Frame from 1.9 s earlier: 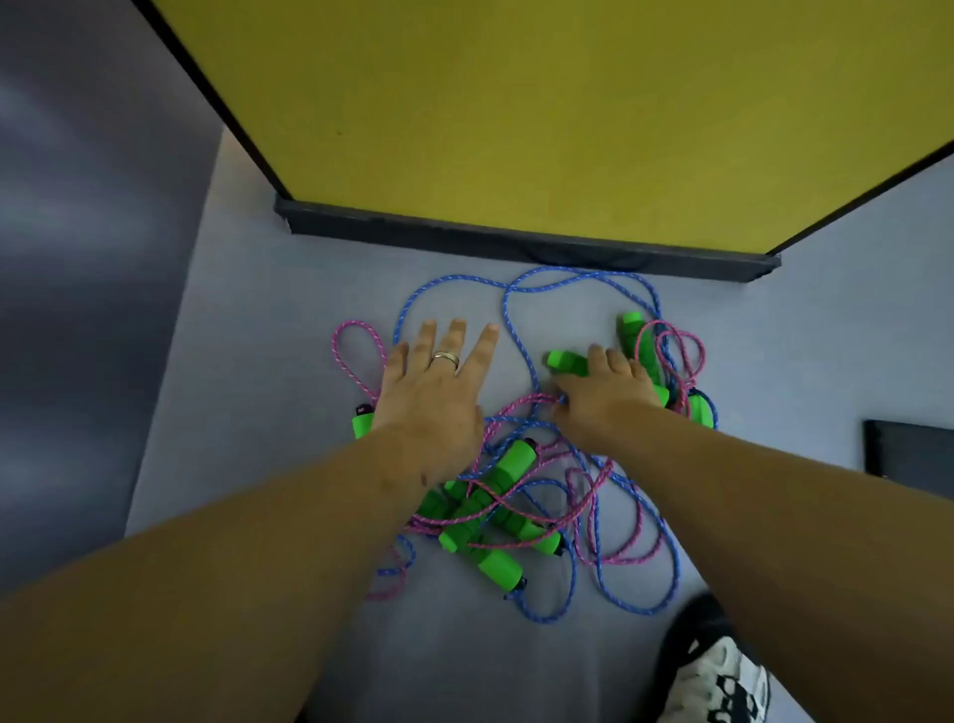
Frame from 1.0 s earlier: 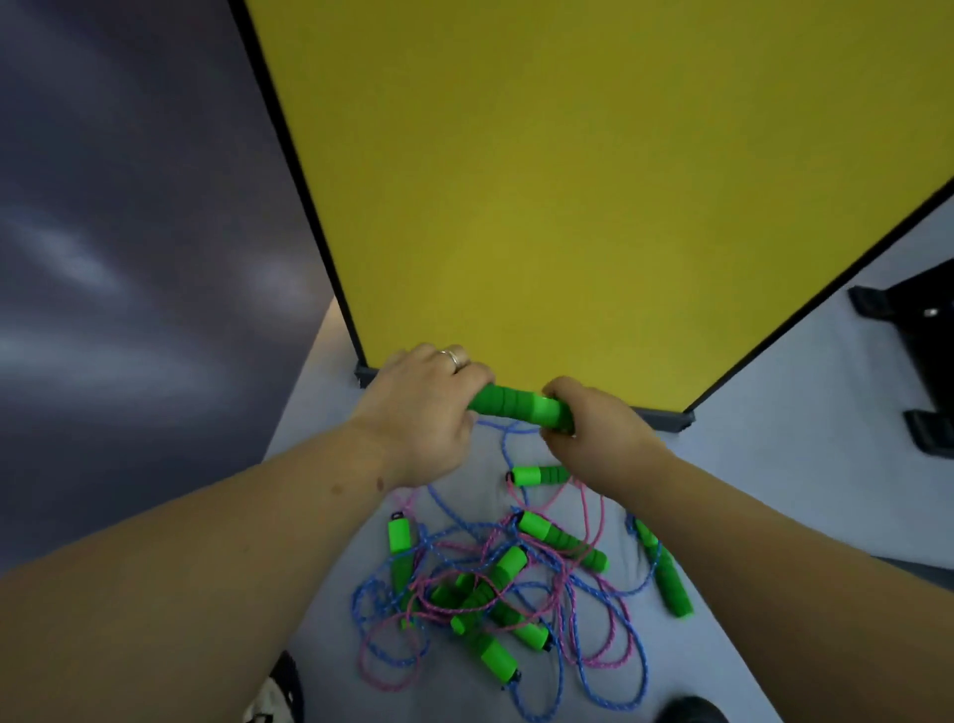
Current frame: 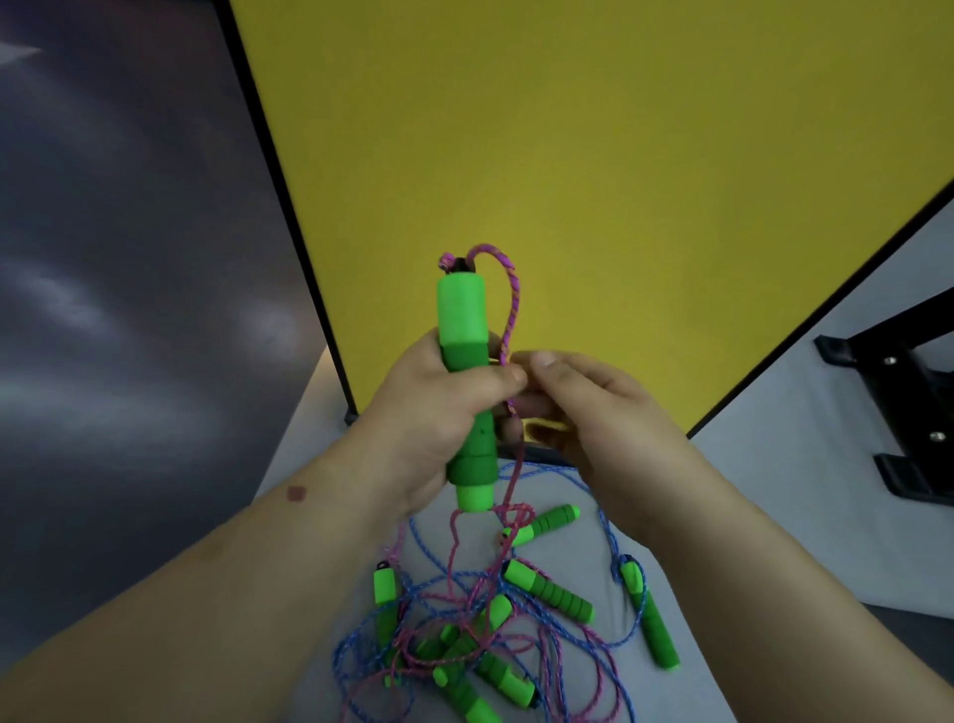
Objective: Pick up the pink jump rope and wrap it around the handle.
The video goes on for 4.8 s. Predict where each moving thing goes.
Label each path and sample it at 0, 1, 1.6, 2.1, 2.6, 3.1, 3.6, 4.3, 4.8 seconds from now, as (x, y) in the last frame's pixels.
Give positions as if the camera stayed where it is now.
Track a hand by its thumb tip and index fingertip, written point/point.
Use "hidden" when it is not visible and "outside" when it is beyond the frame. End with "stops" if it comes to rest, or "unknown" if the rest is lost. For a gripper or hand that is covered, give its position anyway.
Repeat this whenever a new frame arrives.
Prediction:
pink jump rope with green handles: (470, 388) (430, 360) (483, 392) (489, 417) (451, 372) (455, 365) (496, 403) (481, 388) (491, 408)
left hand: (524, 381)/(505, 361) (490, 343)/(474, 321) (548, 390)/(538, 348) (560, 422)/(558, 380) (506, 345)/(491, 324) (515, 347)/(496, 313) (568, 402)/(541, 349) (548, 382)/(529, 332) (563, 410)/(541, 350)
right hand: (534, 357)/(499, 369) (513, 426)/(487, 444) (558, 343)/(537, 359) (547, 354)/(537, 349) (523, 402)/(514, 406) (523, 391)/(504, 414) (563, 340)/(551, 350) (546, 349)/(525, 369) (555, 349)/(541, 351)

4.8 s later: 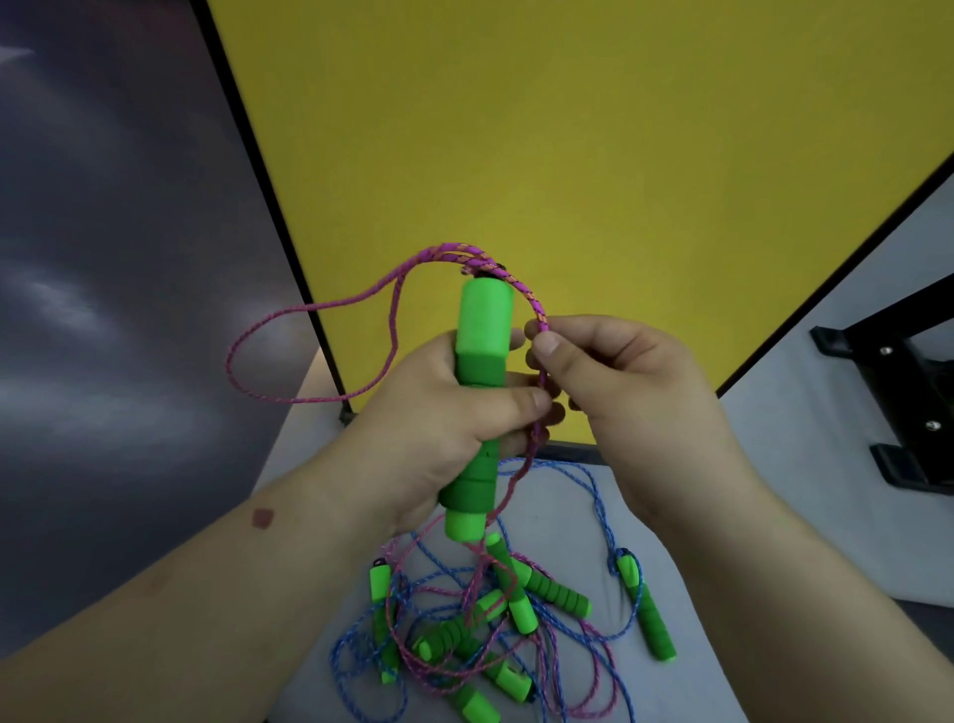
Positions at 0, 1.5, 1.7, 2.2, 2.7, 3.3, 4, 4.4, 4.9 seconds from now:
pink jump rope with green handles: (477, 402) (475, 405) (458, 389) (415, 349) (472, 411) (435, 367) (449, 370) (458, 383) (422, 350)
left hand: (549, 404)/(528, 344) (550, 398)/(527, 346) (525, 367)/(518, 336) (469, 315)/(451, 281) (546, 402)/(530, 372) (499, 337)/(478, 313) (514, 343)/(489, 319) (512, 349)/(511, 334) (492, 325)/(460, 287)
right hand: (540, 341)/(525, 344) (541, 345)/(535, 344) (525, 348)/(502, 358) (520, 441)/(499, 433) (546, 339)/(527, 346) (474, 411)/(467, 440) (495, 380)/(479, 396) (511, 366)/(511, 381) (503, 414)/(477, 423)

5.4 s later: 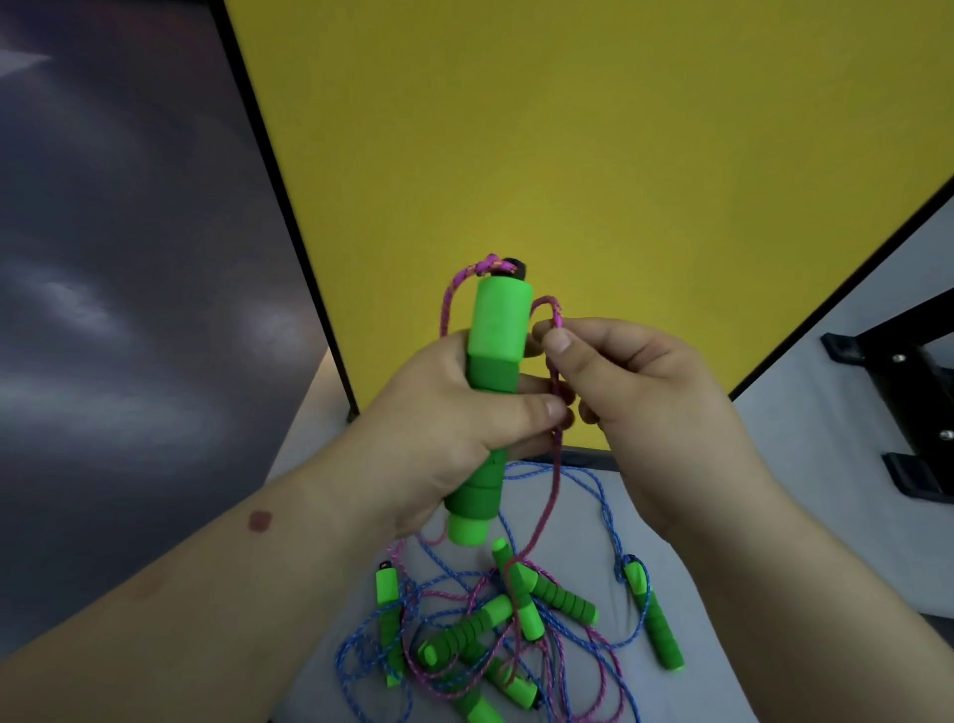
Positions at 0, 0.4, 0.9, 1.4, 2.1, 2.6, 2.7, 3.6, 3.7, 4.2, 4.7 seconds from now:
pink jump rope with green handles: (489, 405) (427, 350) (467, 380) (480, 413) (471, 397) (436, 351) (445, 366) (501, 414) (494, 408) (469, 384) (448, 371)
left hand: (562, 411)/(549, 357) (489, 329)/(467, 289) (529, 370)/(520, 343) (544, 402)/(542, 377) (545, 394)/(542, 360) (498, 326)/(470, 287) (508, 347)/(486, 309) (576, 416)/(558, 368) (565, 402)/(550, 376) (537, 360)/(522, 337) (504, 346)/(496, 338)
right hand: (554, 338)/(533, 343) (526, 400)/(509, 408) (543, 354)/(503, 373) (561, 349)/(562, 324) (564, 330)/(547, 320) (514, 411)/(497, 414) (537, 378)/(526, 375) (564, 336)/(556, 330) (565, 334)/(552, 335) (528, 382)/(505, 390) (529, 476)/(539, 417)

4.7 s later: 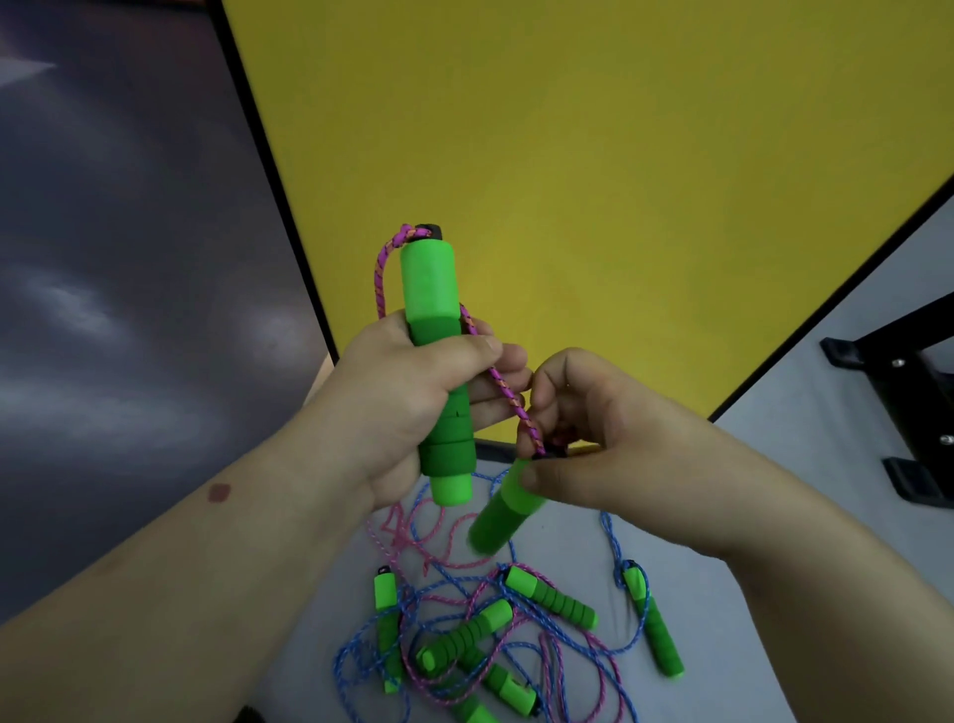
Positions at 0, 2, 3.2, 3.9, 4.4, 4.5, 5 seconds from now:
pink jump rope with green handles: (444, 376) (478, 441) (435, 397) (427, 379) (492, 523) (491, 543) (464, 378)
left hand: (499, 350)/(491, 343) (533, 474)/(539, 431) (481, 418)/(472, 404) (486, 389)/(490, 377) (502, 571)/(498, 520) (509, 614)/(525, 561) (518, 383)/(493, 373)
right hand: (524, 480)/(534, 421) (537, 381)/(549, 425) (530, 388)/(526, 423) (525, 373)/(516, 407) (497, 442)/(529, 431) (519, 447)/(535, 438) (518, 372)/(527, 415)

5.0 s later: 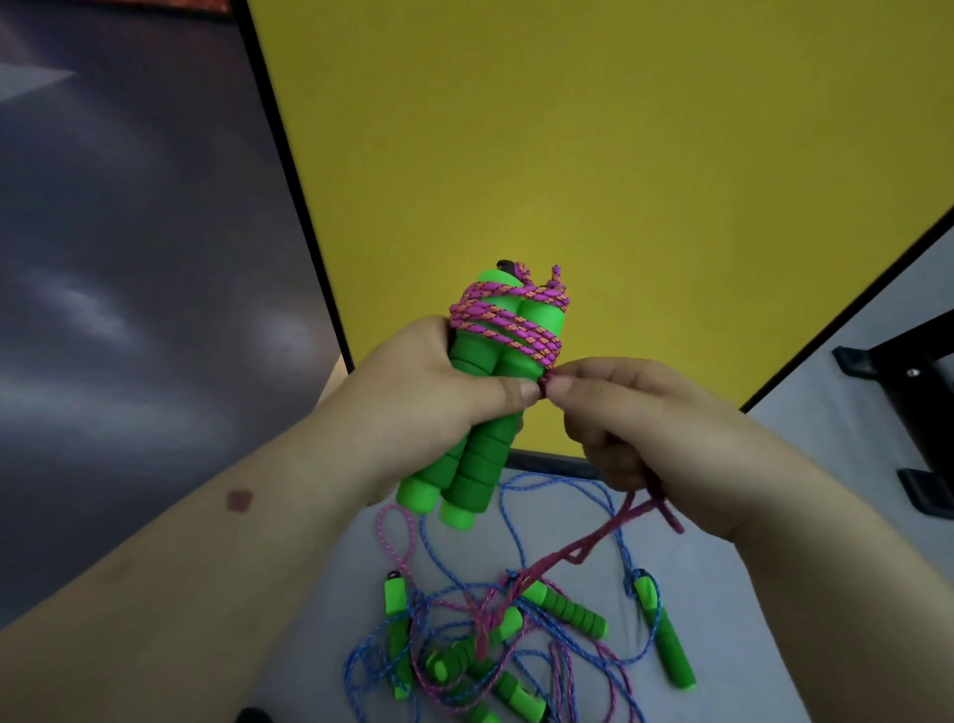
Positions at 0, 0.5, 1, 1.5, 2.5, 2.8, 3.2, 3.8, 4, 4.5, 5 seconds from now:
pink jump rope with green handles: (486, 388) (562, 332) (533, 385) (565, 358) (622, 403) (547, 342) (550, 453) (544, 489) (540, 470) (520, 467) (506, 478)
left hand: (540, 393)/(513, 382) (553, 397)/(550, 367) (496, 402)/(512, 344) (470, 416)/(507, 331) (532, 405)/(527, 357) (497, 354)/(474, 335) (510, 429)/(534, 382) (559, 417)/(547, 412) (526, 444)/(547, 361) (529, 443)/(555, 355) (533, 419)/(538, 368)
right hand: (542, 383)/(550, 425) (615, 292)/(616, 374) (619, 396)/(588, 398) (581, 377)/(578, 410) (572, 386)/(584, 418) (542, 429)/(540, 457) (560, 417)/(555, 427) (551, 409)/(558, 385) (550, 418)/(561, 394) (560, 407)/(571, 374) (542, 384)/(567, 397)

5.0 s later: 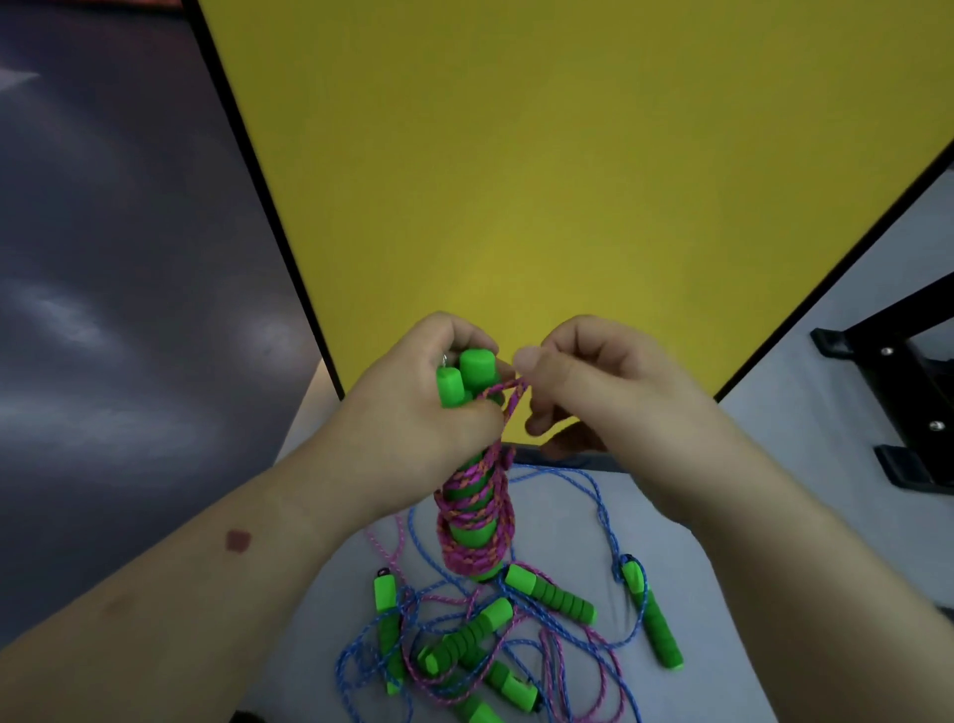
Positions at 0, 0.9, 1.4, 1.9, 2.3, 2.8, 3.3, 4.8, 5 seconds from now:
pink jump rope with green handles: (475, 470) (488, 486) (472, 448) (480, 442) (469, 454) (469, 450) (539, 350) (514, 323) (512, 341)
left hand: (502, 411)/(504, 359) (505, 416)/(540, 346) (485, 398)/(516, 325) (471, 402)/(502, 366) (456, 386)/(485, 360) (437, 343)/(489, 313) (476, 359)/(532, 276) (532, 320)/(509, 344) (492, 326)/(499, 352)
right hand: (506, 375)/(534, 387) (534, 380)/(525, 377) (526, 368)/(523, 356) (519, 407)/(490, 402) (485, 409)/(475, 405) (518, 336)/(502, 351) (571, 309)/(549, 311) (528, 334)/(524, 361) (518, 348)/(546, 360)

